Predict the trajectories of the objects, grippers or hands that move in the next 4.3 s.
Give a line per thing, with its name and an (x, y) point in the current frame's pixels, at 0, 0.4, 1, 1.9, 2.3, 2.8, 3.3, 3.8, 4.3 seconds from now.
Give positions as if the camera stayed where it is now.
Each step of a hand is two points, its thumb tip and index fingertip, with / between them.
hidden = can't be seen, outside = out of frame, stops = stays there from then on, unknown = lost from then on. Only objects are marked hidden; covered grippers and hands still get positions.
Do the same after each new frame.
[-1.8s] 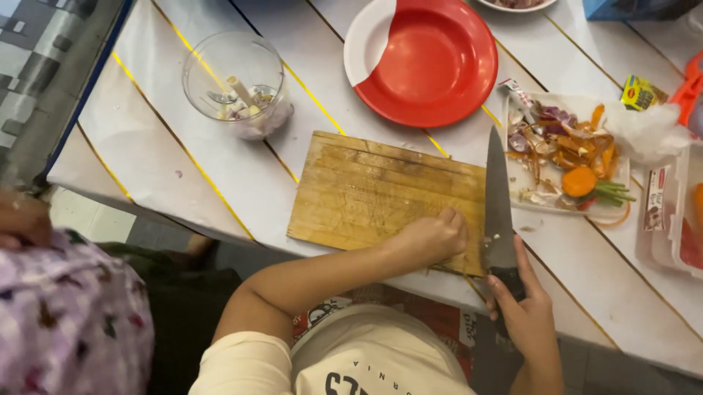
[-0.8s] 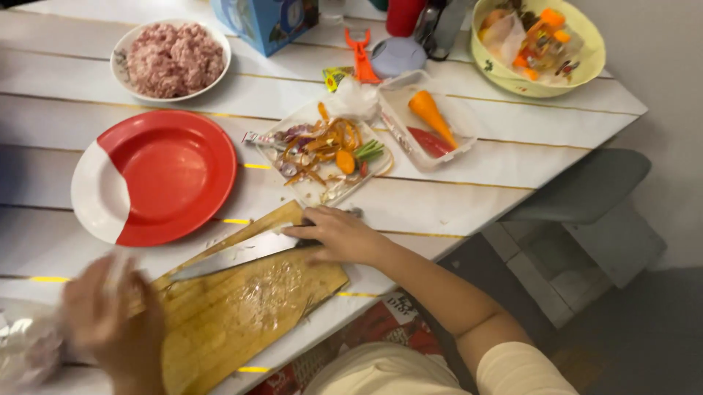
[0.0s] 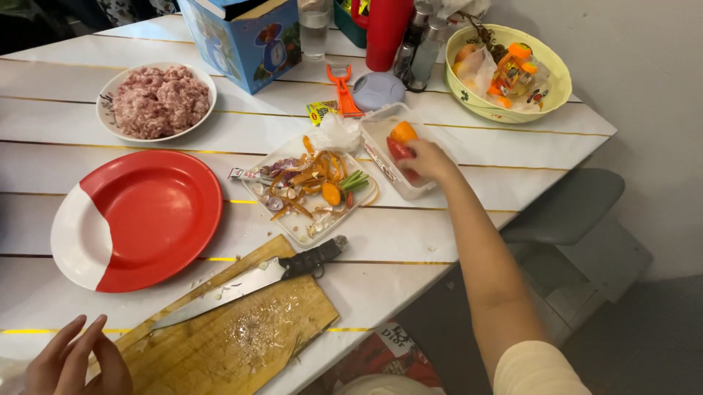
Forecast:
red bell pepper piece: (402, 157) (410, 132) (418, 131) (435, 129) (439, 131) (434, 137) (343, 200) (231, 334) (231, 334)
left hand: (89, 330)/(102, 319) (87, 336)/(101, 322) (84, 339)/(99, 324) (87, 329)/(101, 318) (86, 333)/(99, 320) (86, 329)/(101, 319) (146, 334)/(135, 327) (223, 357)/(187, 321) (223, 355)/(228, 325)
right hand: (400, 167)/(405, 157) (406, 145)/(407, 125) (417, 140)/(424, 120) (433, 139)/(446, 120) (436, 139)/(451, 122) (438, 141)/(456, 124) (359, 187)/(369, 170) (231, 318)/(212, 306) (227, 317)/(213, 315)

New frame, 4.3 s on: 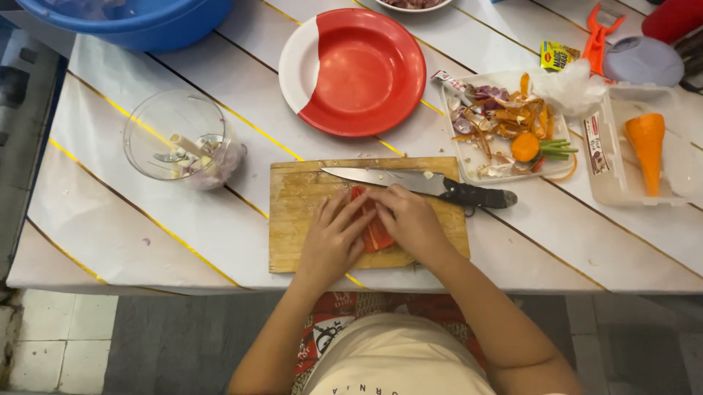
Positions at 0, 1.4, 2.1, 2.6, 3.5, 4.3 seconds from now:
large kitchen knife with black handle: (420, 184) (394, 231) (399, 226) (412, 239) (425, 246) (418, 245)
red bell pepper piece: (371, 222) (376, 213) (378, 211) (379, 208) (380, 215) (369, 225)
left hand: (359, 233)/(377, 213) (372, 230)/(374, 214) (371, 221)/(370, 208) (372, 220)/(371, 209) (396, 236)/(374, 218) (364, 240)/(359, 217)
right hand: (378, 206)/(368, 197) (430, 284)/(415, 245) (432, 282)/(411, 239) (453, 298)/(420, 249) (464, 310)/(440, 263) (450, 306)/(439, 263)

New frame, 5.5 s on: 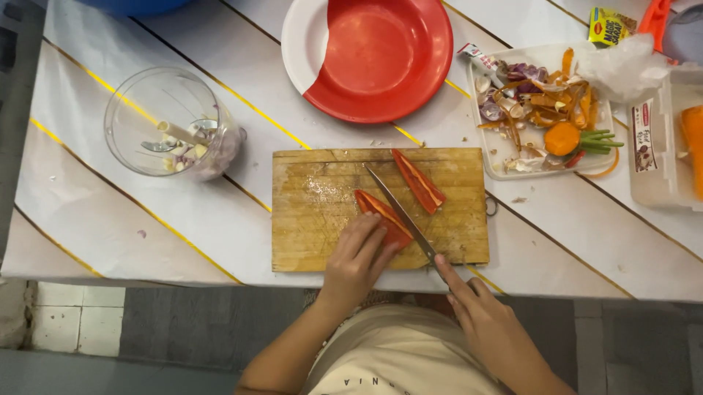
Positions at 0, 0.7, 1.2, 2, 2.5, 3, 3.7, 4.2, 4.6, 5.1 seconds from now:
large kitchen knife with black handle: (422, 241) (421, 252) (383, 213) (413, 249) (406, 240) (417, 251) (389, 220) (398, 226) (399, 226) (429, 212)
red bell pepper piece: (384, 219) (384, 214) (382, 217) (377, 220) (373, 216) (367, 207) (370, 213) (369, 207) (343, 201) (361, 207)
left hand: (396, 243)/(384, 228) (391, 236)/(379, 223) (395, 245)/(377, 225) (396, 246)/(376, 229) (394, 243)/(375, 225) (390, 236)/(373, 221) (388, 238)/(375, 226) (388, 233)/(380, 223) (337, 205)/(334, 206) (376, 226)/(366, 226)
right hand: (449, 302)/(439, 257) (451, 312)/(436, 268) (427, 265)/(397, 229) (447, 310)/(433, 267) (438, 299)/(422, 255) (447, 302)/(421, 261) (433, 271)/(402, 228) (447, 281)/(418, 237) (443, 273)/(411, 233) (460, 272)/(450, 218)

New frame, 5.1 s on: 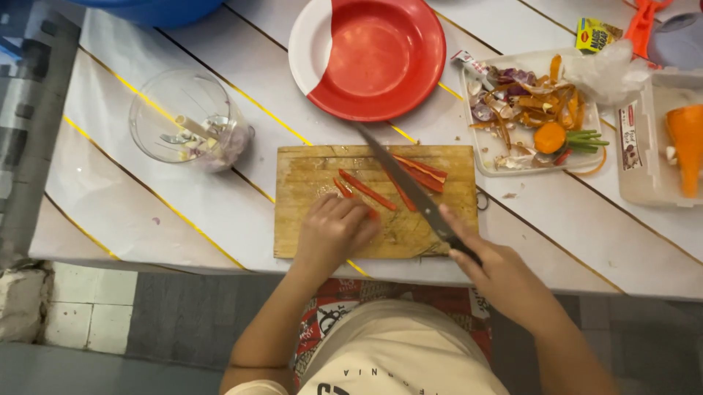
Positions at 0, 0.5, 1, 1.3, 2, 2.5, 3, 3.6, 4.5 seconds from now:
large kitchen knife with black handle: (422, 201) (431, 211) (417, 216) (415, 219) (415, 218) (411, 237) (412, 234) (403, 228) (404, 239)
red bell pepper piece: (358, 195) (371, 205) (374, 210) (376, 209) (369, 203) (365, 204) (362, 201) (361, 200) (359, 197)
left hand: (372, 213)/(363, 213) (363, 213)/(362, 208) (369, 216)/(366, 212) (371, 218)/(371, 212) (370, 210)/(367, 201) (364, 210)/(366, 201) (362, 210)/(363, 199) stops
right hand: (450, 257)/(441, 206) (462, 270)/(456, 220) (449, 275)/(440, 228) (449, 276)/(438, 231) (449, 275)/(438, 229) (442, 288)/(429, 244) (442, 288)/(429, 242) (436, 282)/(415, 239) (434, 292)/(417, 251)

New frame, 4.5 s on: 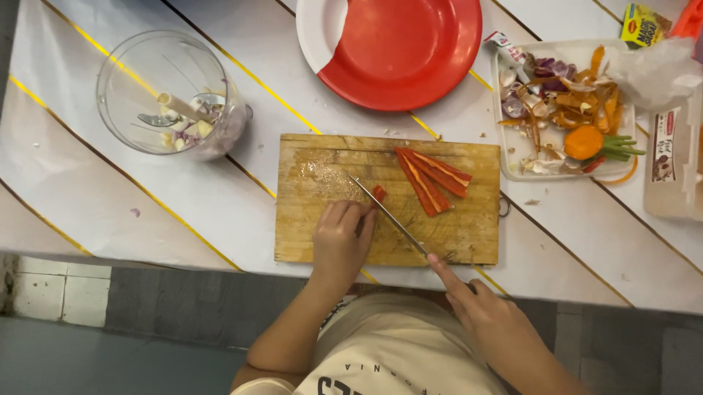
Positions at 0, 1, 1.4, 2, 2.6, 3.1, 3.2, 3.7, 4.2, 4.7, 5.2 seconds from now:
large kitchen knife with black handle: (417, 245) (411, 241) (410, 245) (402, 238) (405, 241) (404, 243) (394, 229) (408, 237) (385, 220) (414, 248) (415, 248)
red bell pepper piece: (373, 199) (370, 211) stops
left hand: (373, 209)/(367, 213) (371, 216)/(367, 213) (369, 223)/(363, 217) (366, 220)/(364, 220) (368, 221)/(362, 220) (370, 227)/(367, 223) (372, 230)/(369, 226) (369, 222)/(364, 217) stops
right hand: (447, 304)/(432, 260) (441, 299)/(428, 252) (441, 303)/(428, 257) (436, 298)/(417, 253) (436, 304)/(423, 258) (433, 298)/(417, 252) (428, 286)/(407, 240) (442, 301)/(428, 249) (427, 277)/(400, 228) (447, 305)/(427, 254) (447, 313)/(437, 264)

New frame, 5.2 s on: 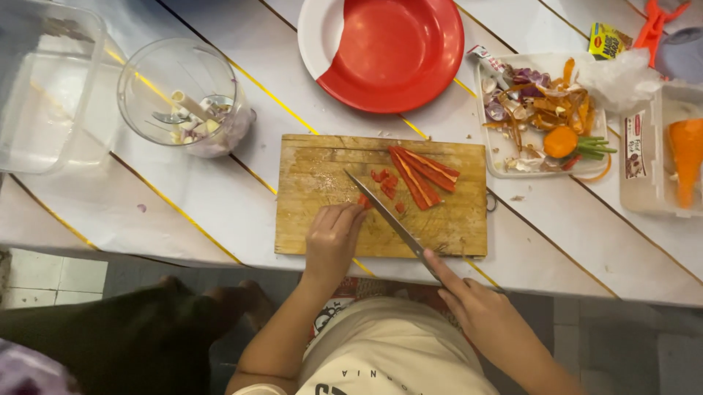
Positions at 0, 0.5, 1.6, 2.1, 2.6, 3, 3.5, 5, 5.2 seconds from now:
large kitchen knife with black handle: (409, 239) (404, 235) (398, 220) (417, 223) (407, 238) (411, 236) (409, 240) (387, 222) (404, 240)
right hand: (441, 300)/(429, 253) (432, 289)/(417, 244) (429, 272)/(410, 224) (446, 283)/(434, 233) (434, 294)/(421, 246) (441, 289)/(421, 239) (438, 296)/(427, 250) (419, 278)/(404, 233) (434, 295)/(421, 246)

